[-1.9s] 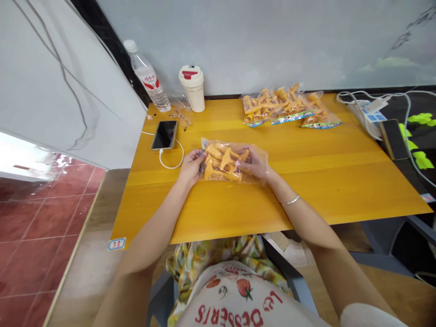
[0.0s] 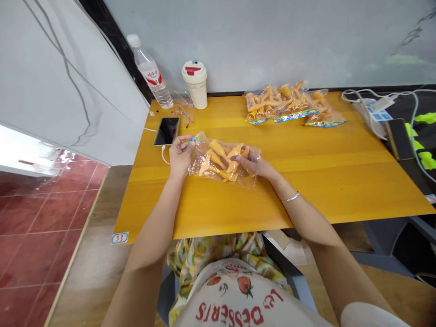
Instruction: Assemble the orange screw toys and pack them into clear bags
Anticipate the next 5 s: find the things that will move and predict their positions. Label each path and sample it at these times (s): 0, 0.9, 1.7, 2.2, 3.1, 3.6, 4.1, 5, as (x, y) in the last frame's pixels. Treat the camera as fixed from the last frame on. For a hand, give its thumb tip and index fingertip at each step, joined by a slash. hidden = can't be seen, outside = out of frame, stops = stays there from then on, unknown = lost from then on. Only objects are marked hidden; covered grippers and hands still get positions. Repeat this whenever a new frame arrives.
clear plastic bag with colorful header: (221, 161) (224, 162) (221, 158) (221, 158) hidden hidden (184, 125) (184, 125)
orange T-handle toy screw: hidden hidden hidden hidden (215, 149) (213, 148) (213, 148) (212, 140)
orange T-handle toy screw: hidden hidden hidden hidden (246, 159) (261, 179) stops
orange T-handle toy screw: hidden hidden hidden hidden (221, 165) (220, 177) stops
orange toy screw sleeve: hidden hidden hidden hidden (197, 153) (197, 153) (197, 153) (203, 147)
orange toy screw sleeve: hidden hidden hidden hidden (260, 173) (272, 189) stops
orange toy screw sleeve: hidden hidden hidden hidden (243, 169) (252, 190) stops
left hand: (196, 141)/(191, 138) (214, 149)/(201, 141) (203, 145)/(194, 143) (207, 147)/(201, 140) unknown

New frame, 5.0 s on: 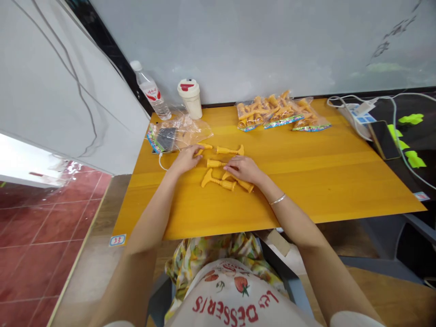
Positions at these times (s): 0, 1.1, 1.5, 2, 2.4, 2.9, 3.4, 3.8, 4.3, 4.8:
orange T-handle toy screw: (204, 146) (229, 139) stops
orange T-handle toy screw: (230, 174) (230, 174) (230, 174) (230, 174) (230, 174) (245, 177) (222, 173) (224, 173) stops
orange T-handle toy screw: (211, 179) (211, 179) (211, 179) (211, 179) (214, 192) (226, 190) (239, 189) (238, 194) stops
orange toy screw sleeve: (197, 153) (209, 145) (214, 142) stops
orange toy screw sleeve: (247, 186) (247, 186) (247, 186) (247, 186) (249, 191) (261, 184) (207, 172) (209, 179) stops
orange toy screw sleeve: (229, 185) (229, 185) (229, 185) (229, 197) (239, 197) (251, 196) (221, 190) (218, 200) stops
left hand: (201, 156)/(204, 149) (222, 138)/(224, 133) (218, 165)/(220, 161) (237, 204)/(243, 182) (235, 198)/(248, 189) (248, 198)/(257, 179) (227, 184)/(215, 161) (210, 175)/(204, 161) (215, 162)/(208, 154) (215, 163)/(208, 156)
right hand: (224, 168)/(224, 171) (236, 154)/(231, 150) (237, 154)/(232, 149) (241, 152)/(237, 147) (240, 151)/(237, 148) (242, 150)/(239, 146) (243, 148)/(240, 145) (242, 149)/(239, 146) (237, 154)/(233, 149) (232, 165)/(231, 164)

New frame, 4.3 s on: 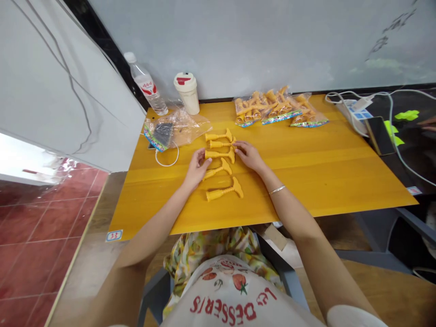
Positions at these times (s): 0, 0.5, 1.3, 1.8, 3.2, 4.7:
orange T-handle toy screw: (225, 134) (225, 134) (225, 134) (225, 134) (227, 146) (232, 142)
orange T-handle toy screw: (227, 154) (227, 160) (228, 163) stops
orange T-handle toy screw: (223, 167) (223, 167) (231, 175) (237, 180) stops
orange toy screw sleeve: (211, 137) (211, 137) (211, 137) (211, 137) (205, 146) (212, 141)
orange toy screw sleeve: (215, 144) (216, 145) (216, 145) (216, 145) (203, 150) (214, 144)
orange toy screw sleeve: (211, 153) (213, 156) (211, 166) stops
orange toy screw sleeve: (208, 174) (208, 174) (215, 177) (220, 182) stops
left hand: (213, 157)/(206, 150) (213, 158)/(206, 152) (219, 179)/(224, 175) (225, 180)/(228, 176) (197, 141)/(198, 147) (212, 148)/(214, 141)
right hand: (235, 150)/(232, 145) (230, 161)/(230, 159) (234, 155)/(231, 151) (233, 156)/(230, 153) (233, 152)/(228, 153) (244, 137)/(243, 135)

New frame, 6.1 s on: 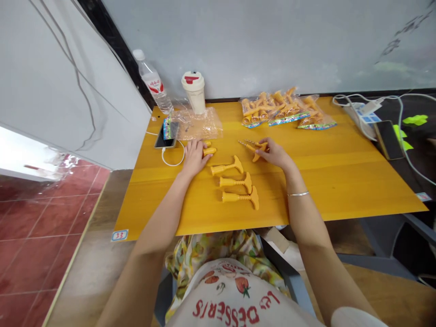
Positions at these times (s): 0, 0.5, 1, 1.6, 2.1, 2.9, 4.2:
orange T-handle toy screw: (259, 145) (262, 144) (266, 141) (265, 139) (268, 140) stops
orange T-handle toy screw: (254, 151) (253, 152) (258, 149) (257, 145) (263, 148) stops
orange T-handle toy screw: (234, 164) (234, 164) (234, 164) (233, 164) (236, 155) (254, 161) (261, 161)
orange T-handle toy screw: (244, 183) (244, 183) (244, 183) (244, 183) (244, 183) (244, 183) (246, 170)
orange toy screw sleeve: (207, 144) (196, 145) (193, 142) (190, 145) stops
orange toy screw sleeve: (210, 151) (196, 151) (194, 150) stops
orange toy screw sleeve: (217, 170) (217, 170) (217, 170) (217, 168) (218, 159) (201, 159) (198, 160)
orange toy screw sleeve: (226, 182) (226, 182) (226, 182) (226, 182) (226, 182) (226, 182) (227, 168)
left hand: (211, 154)/(207, 148) (197, 154)/(195, 148) (195, 154)/(194, 144) (222, 170)/(221, 165) (223, 159)/(221, 161) (203, 162)/(204, 157) (231, 167)/(228, 169)
right hand: (255, 152)/(259, 145) (251, 154)/(254, 148) (264, 151)/(260, 146) (260, 146)/(256, 140) (236, 157)/(235, 156) (264, 166)/(256, 167) (246, 174)/(245, 168)

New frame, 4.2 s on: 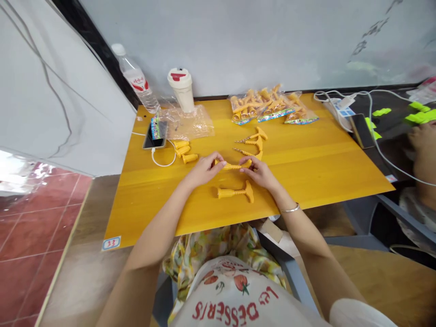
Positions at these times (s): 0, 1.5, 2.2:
orange T-handle toy screw: (240, 165) (249, 166) (252, 170)
orange toy screw sleeve: (221, 164) (205, 168) (199, 167)
left hand: (225, 162)/(222, 165) (206, 172)/(201, 165) (229, 200)/(229, 190)
right hand: (240, 169)/(239, 163) (259, 175)/(251, 175) (266, 177)/(257, 169)

